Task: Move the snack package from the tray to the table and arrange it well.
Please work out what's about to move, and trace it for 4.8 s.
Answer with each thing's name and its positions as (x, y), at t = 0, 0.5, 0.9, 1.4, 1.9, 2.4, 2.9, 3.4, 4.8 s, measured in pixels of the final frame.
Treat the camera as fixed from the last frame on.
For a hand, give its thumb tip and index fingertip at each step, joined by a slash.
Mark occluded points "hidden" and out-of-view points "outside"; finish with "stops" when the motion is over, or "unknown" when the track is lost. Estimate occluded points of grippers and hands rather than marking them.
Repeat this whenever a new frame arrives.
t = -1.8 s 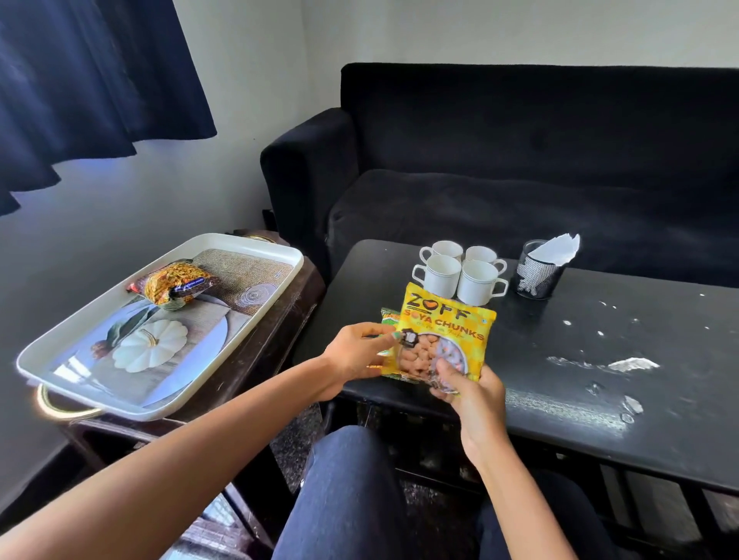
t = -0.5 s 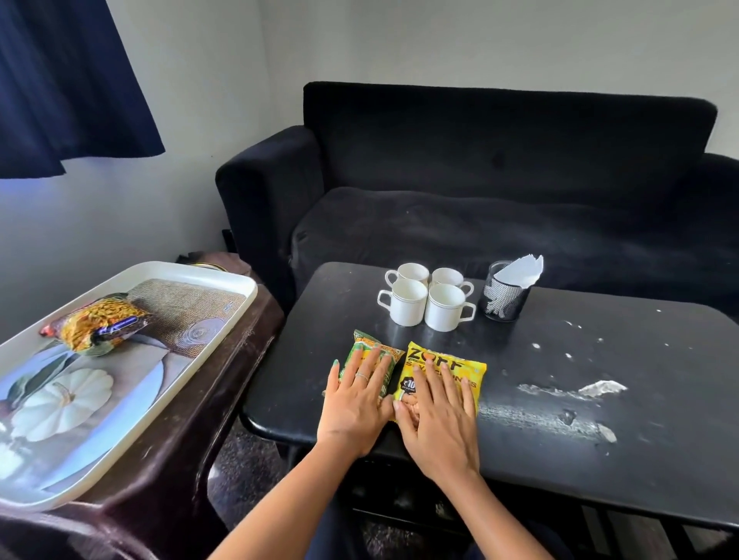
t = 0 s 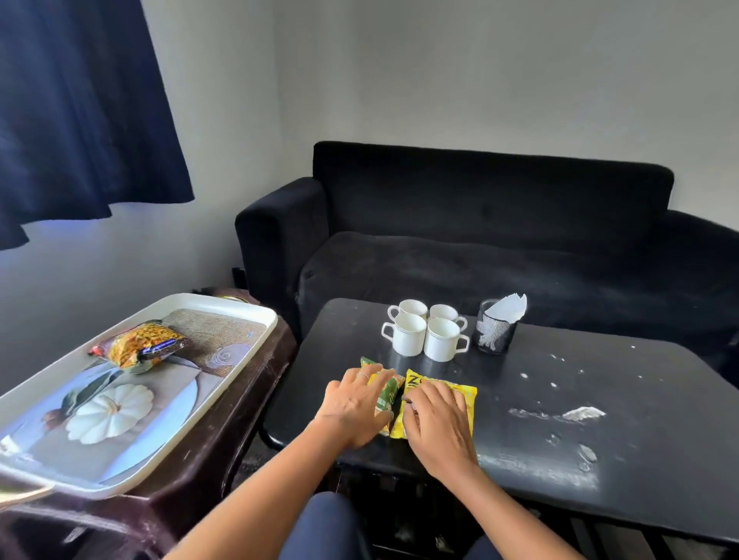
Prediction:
maroon and orange mixture snack packet: (140, 345) (140, 345) (140, 345) (136, 344) (211, 336) (314, 372) (344, 396) (337, 393) (361, 425)
left hand: (392, 406)/(394, 367) (216, 379)/(213, 368) (233, 410)/(202, 397) (219, 422)/(191, 388) (207, 377)/(200, 381) (295, 347)/(301, 355) (333, 379)/(327, 375) (334, 375)/(325, 371) (352, 371)/(362, 376)
right hand: (410, 405)/(407, 410) (265, 382)/(257, 387) (199, 335)/(195, 335) (159, 355)/(170, 339) (253, 343)/(241, 348) (349, 392)/(342, 380) (348, 419)/(368, 394) (346, 420)/(355, 391) (373, 395)/(373, 390)

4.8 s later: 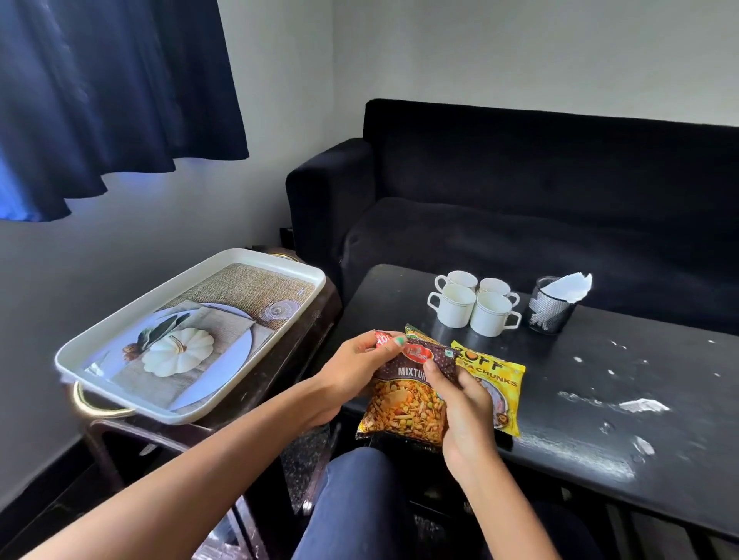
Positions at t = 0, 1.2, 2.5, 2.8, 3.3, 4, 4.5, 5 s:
yellow Zoff soya chunks packet: (492, 387) (484, 387) (476, 369) (479, 357) (487, 363) (480, 360) stops
maroon and orange mixture snack packet: (409, 389) (567, 421) (556, 388) (548, 379) (557, 383) stops
green snack packet: (418, 335) (418, 335) (418, 335) (418, 335) (416, 358) (422, 343) (415, 346) (411, 347)
left hand: (404, 336)/(413, 342) (488, 401)/(488, 378) (512, 394)/(507, 375) (512, 379)/(507, 348) (470, 389)/(467, 368) (437, 365)/(438, 339) (461, 380)/(452, 359) (481, 384)/(482, 357)
right hand: (423, 362)/(422, 357) (587, 414)/(617, 391) (535, 398)/(545, 383) (526, 393)/(540, 373) (524, 383)/(525, 375) (485, 390)/(483, 375) (502, 375)/(529, 363) (506, 375)/(541, 357)

